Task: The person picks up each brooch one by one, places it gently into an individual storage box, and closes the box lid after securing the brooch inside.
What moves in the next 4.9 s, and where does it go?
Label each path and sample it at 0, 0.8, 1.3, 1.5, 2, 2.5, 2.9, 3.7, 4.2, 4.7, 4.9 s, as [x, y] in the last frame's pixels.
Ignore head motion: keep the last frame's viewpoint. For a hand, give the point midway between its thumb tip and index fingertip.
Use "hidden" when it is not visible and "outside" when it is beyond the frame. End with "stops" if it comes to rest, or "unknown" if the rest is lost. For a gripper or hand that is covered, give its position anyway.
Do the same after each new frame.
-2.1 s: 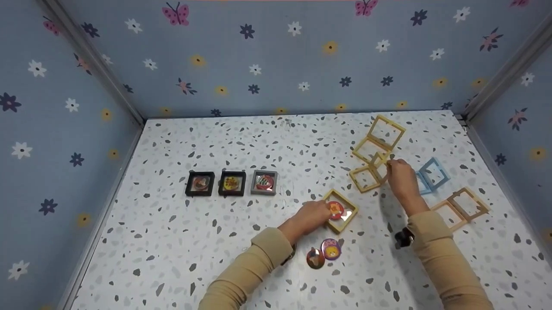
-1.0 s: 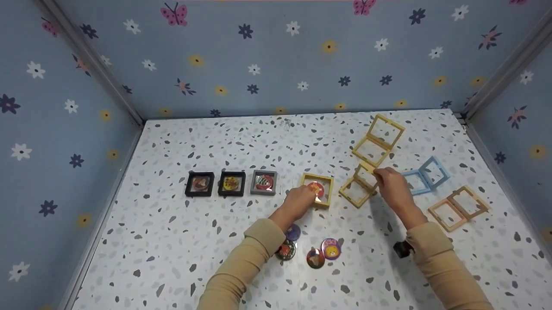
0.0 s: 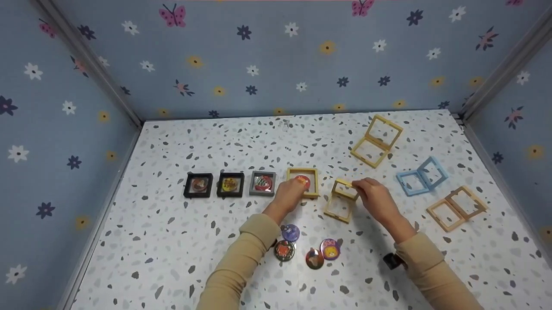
small yellow hinged box: [342, 201] [334, 210] stops
purple brooch with yellow figure: [330, 249] [330, 249] [330, 249] [330, 249] [330, 249] [330, 249] [330, 249] [331, 250] [332, 249] [331, 231] [331, 224]
left hand: [292, 188] [291, 189] [292, 187] [296, 191] [313, 209] [325, 231] [327, 244] [328, 250] [326, 246] [326, 227] [325, 221]
right hand: [347, 183] [338, 191] unknown

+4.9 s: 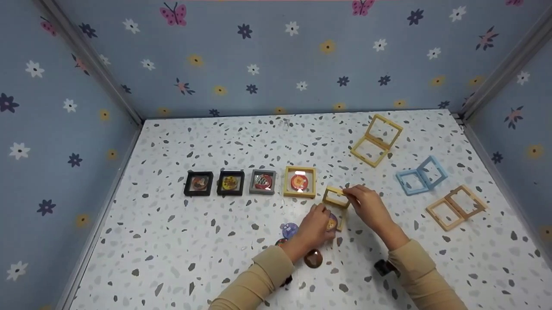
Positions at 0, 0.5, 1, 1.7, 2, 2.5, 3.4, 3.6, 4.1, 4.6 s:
right hand: [338, 191] [339, 191] [339, 191] [339, 191] [339, 191] [338, 193] [330, 215] [328, 219] [326, 223] [325, 223]

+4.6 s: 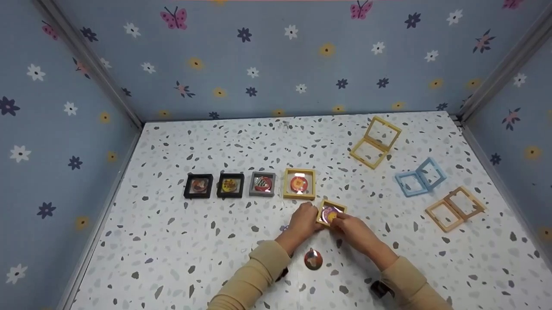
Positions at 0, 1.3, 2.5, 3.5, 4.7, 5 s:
small yellow hinged box: [331, 215] [333, 216] [333, 216] [315, 213] [224, 219] [209, 220]
purple brooch with yellow figure: [330, 215] [333, 217] [333, 216] [315, 213] [223, 220] [209, 220]
left hand: [315, 218] [319, 215] [323, 222] [304, 219] [213, 227] [196, 228]
right hand: [325, 225] [349, 192] [388, 136] [390, 126] stops

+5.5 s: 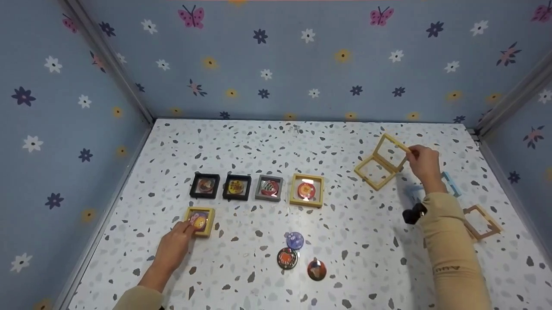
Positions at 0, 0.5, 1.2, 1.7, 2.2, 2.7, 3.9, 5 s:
large yellow hinged box: [384, 162] [377, 174] [373, 188] [365, 200] [357, 210] [346, 218] stops
left hand: [186, 228] [182, 226] [194, 223] [221, 219] [251, 225] [276, 233] [293, 235] [295, 230]
right hand: [401, 147] [395, 157] [392, 172] [385, 186] [376, 196] [367, 203] [363, 207] [364, 207]

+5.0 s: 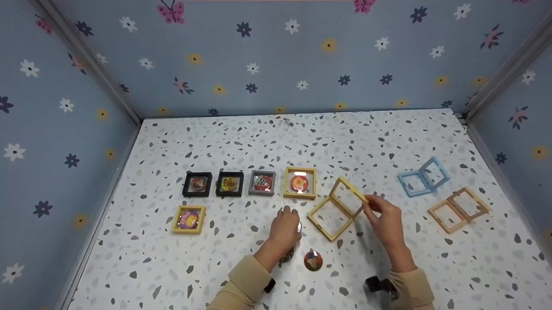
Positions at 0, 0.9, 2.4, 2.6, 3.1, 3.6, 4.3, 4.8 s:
lavender round brooch: [296, 226] [325, 215] [332, 216] stops
left hand: [290, 223] [319, 210] [324, 210] [319, 213] [307, 217] stops
right hand: [356, 196] [356, 197] [354, 198] [354, 199] [352, 201] [345, 208] [330, 223] [326, 230]

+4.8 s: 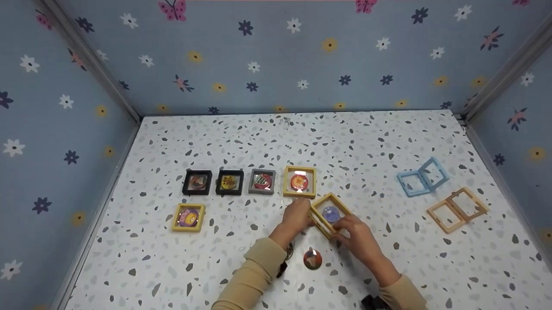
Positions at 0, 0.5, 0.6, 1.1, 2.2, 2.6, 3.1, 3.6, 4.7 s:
right hand: [325, 229] [324, 232] [324, 232] [320, 230] [320, 230] [321, 231] [334, 228] [365, 204] [438, 166]

